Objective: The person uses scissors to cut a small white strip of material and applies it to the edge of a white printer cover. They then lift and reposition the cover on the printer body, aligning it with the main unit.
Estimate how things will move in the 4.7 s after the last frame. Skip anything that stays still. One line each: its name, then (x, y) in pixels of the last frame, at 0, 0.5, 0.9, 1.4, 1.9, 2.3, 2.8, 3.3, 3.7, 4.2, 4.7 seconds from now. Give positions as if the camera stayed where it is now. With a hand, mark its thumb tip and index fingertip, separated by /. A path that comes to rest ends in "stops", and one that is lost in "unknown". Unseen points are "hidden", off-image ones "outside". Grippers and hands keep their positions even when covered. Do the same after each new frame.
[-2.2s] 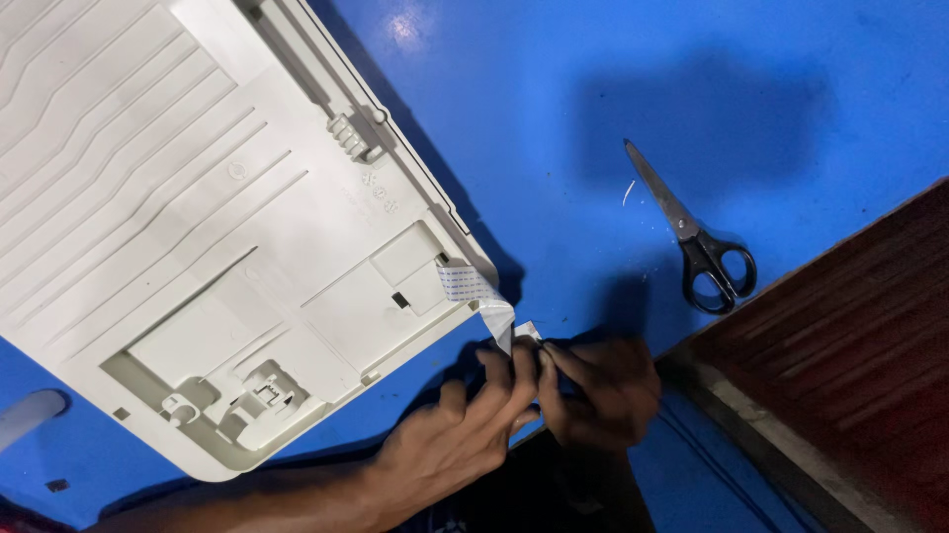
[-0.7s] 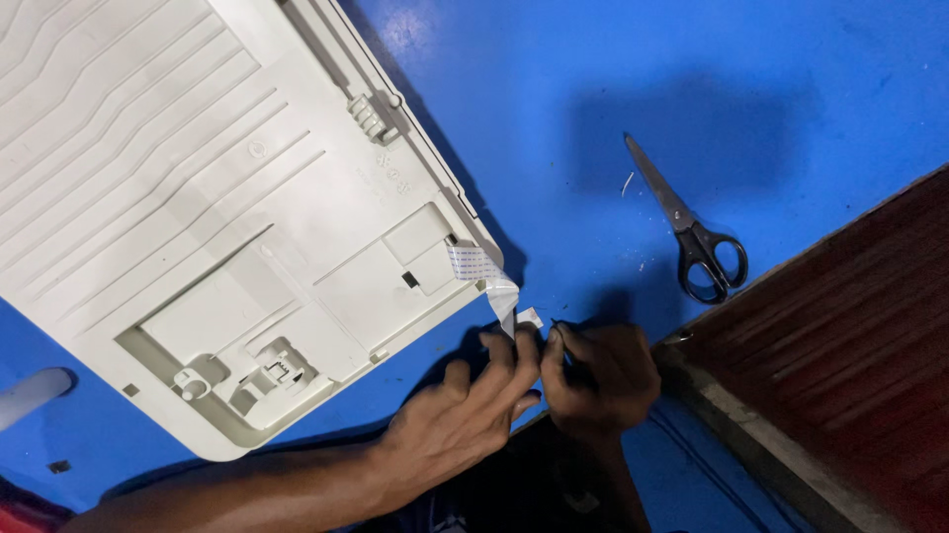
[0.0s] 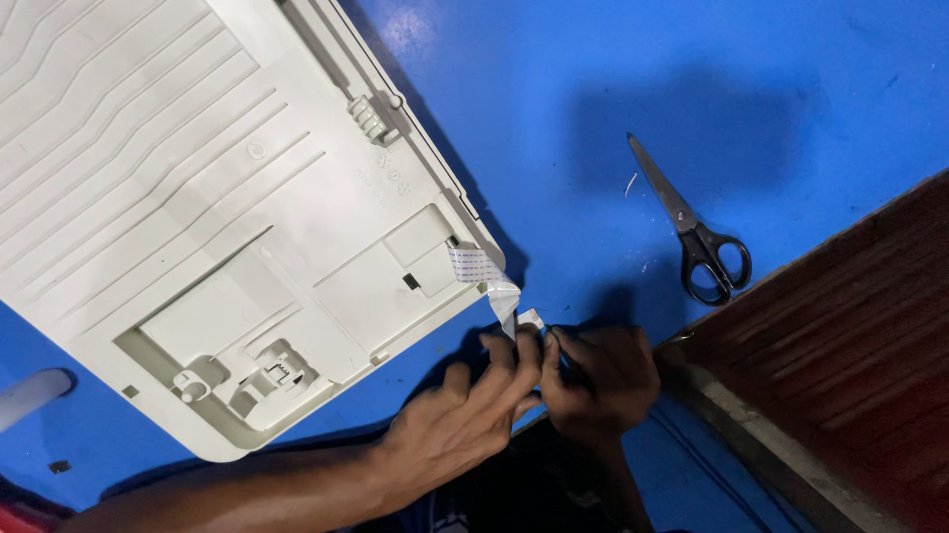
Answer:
white flat ribbon cable: (498, 286) (498, 305) (497, 304) (483, 317) (454, 294) (433, 311) (404, 336) (412, 302) (530, 346) (484, 341) (498, 308)
left hand: (517, 397)/(475, 361) (514, 413)/(504, 349) (489, 424)/(490, 355) (468, 405)/(474, 369) (495, 384)/(497, 362) (494, 365)/(502, 341) (515, 376)/(533, 360) (524, 349)/(524, 345) (534, 333)/(531, 307) (545, 407)/(548, 378) (521, 424)/(525, 355)
right hand: (553, 339)/(563, 340) (575, 377)/(563, 360) (540, 383)/(522, 362) (550, 374)/(550, 363) (566, 380)/(574, 379) (577, 380)/(583, 380) (621, 382)/(626, 381) (584, 398)/(577, 393) (574, 383)/(548, 375) (579, 364)/(572, 357) (579, 353)/(560, 346)

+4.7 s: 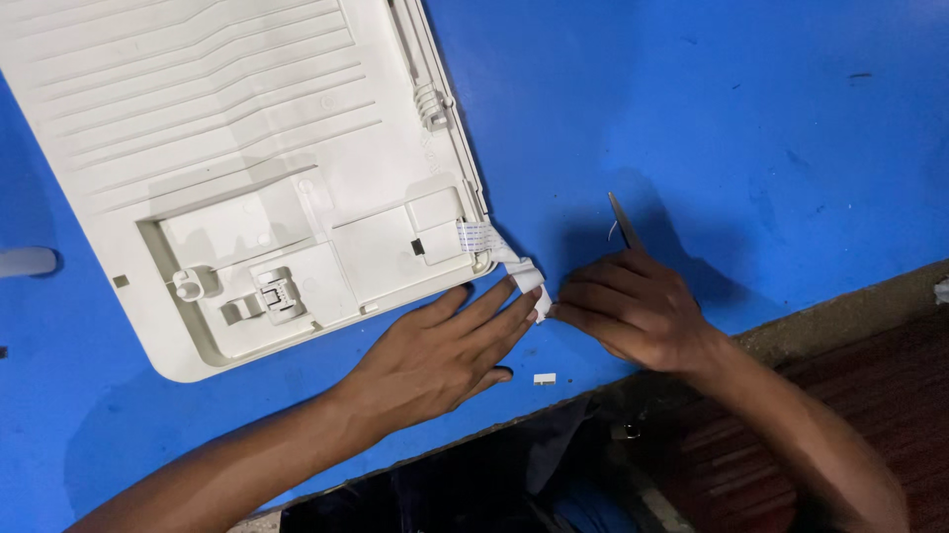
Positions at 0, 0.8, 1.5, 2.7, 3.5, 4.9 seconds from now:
white flat ribbon cable: (512, 264) (509, 258) (510, 260) (466, 233) (453, 246) (448, 284)
left hand: (507, 377)/(526, 309) (508, 377)/(523, 294) (506, 371)/(524, 297) (535, 299)/(538, 289) (541, 299)/(559, 265) (546, 338)/(540, 271)
right hand: (573, 322)/(558, 309) (558, 318)/(553, 305) (570, 307)/(569, 294) (583, 330)/(587, 320) (572, 305)/(583, 300) (565, 308)/(576, 308)

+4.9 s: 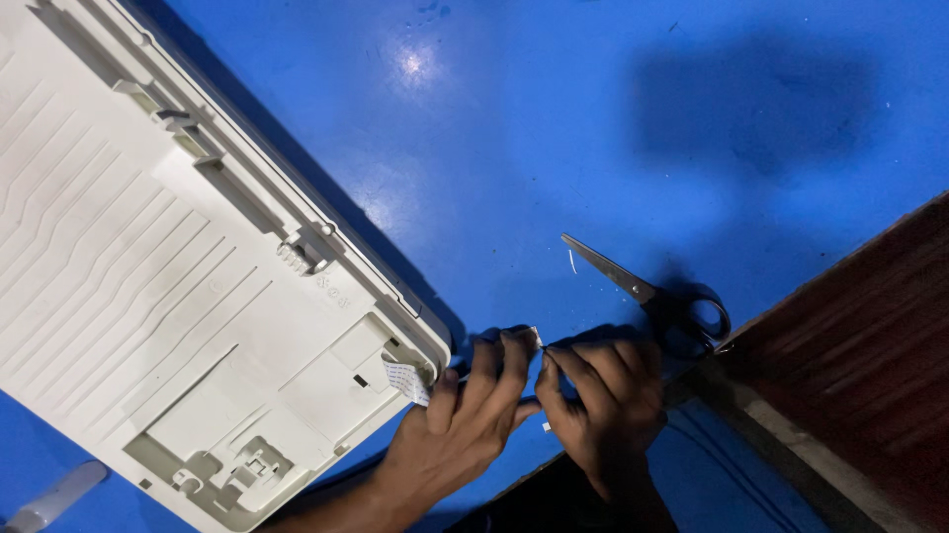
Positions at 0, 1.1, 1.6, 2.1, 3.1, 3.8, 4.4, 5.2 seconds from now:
white flat ribbon cable: (414, 385) (411, 392) (409, 394) (411, 399) (419, 401) (425, 399) stops
left hand: (533, 399)/(504, 334) (534, 415)/(511, 344) (536, 412)/(510, 350) (558, 449)/(512, 351) (563, 461)/(510, 358) (571, 466)/(519, 361) stops

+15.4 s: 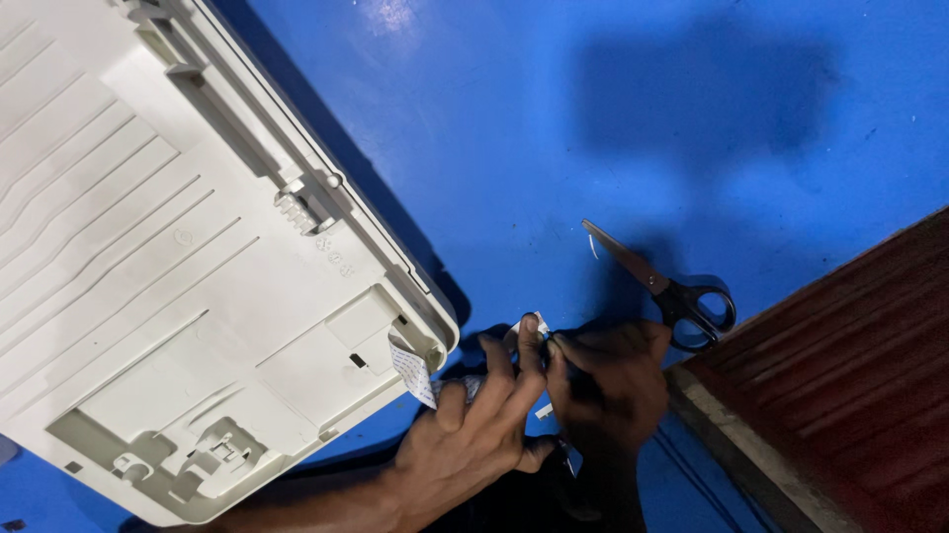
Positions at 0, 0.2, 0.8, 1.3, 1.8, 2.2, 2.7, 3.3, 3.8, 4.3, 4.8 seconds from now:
black-handled scissors: (663, 289) (663, 289) (663, 289) (663, 289) (663, 289) (663, 289) (663, 289) (669, 299) (678, 316) (648, 323) (625, 461)
white flat ribbon cable: (421, 382) (421, 383) (420, 381) (421, 372) (422, 373) (422, 377) (423, 368) (415, 337) (544, 485) (542, 492) (537, 500)
small thin metal blade: hidden hidden hidden hidden hidden (564, 322) (564, 311) (555, 288) (555, 288) (555, 288) hidden
left hand: (560, 436)/(544, 340) (563, 437)/(545, 338) (565, 442)/(538, 335) (558, 440)/(509, 341) (554, 441)/(495, 352) (554, 438)/(499, 355) (555, 432)/(497, 351) (539, 406)/(557, 365) (601, 509)/(589, 472) (606, 521)/(600, 486) (604, 528)/(614, 493)
right hand: (554, 343)/(569, 343) (554, 343)/(569, 342) (554, 343)/(562, 342) (557, 343)/(569, 344) (557, 340)/(571, 339) (560, 334)/(572, 335) (565, 331)/(584, 325) (678, 352)/(704, 325) (682, 385)/(697, 347) (681, 367)/(705, 312) outside/(608, 439)

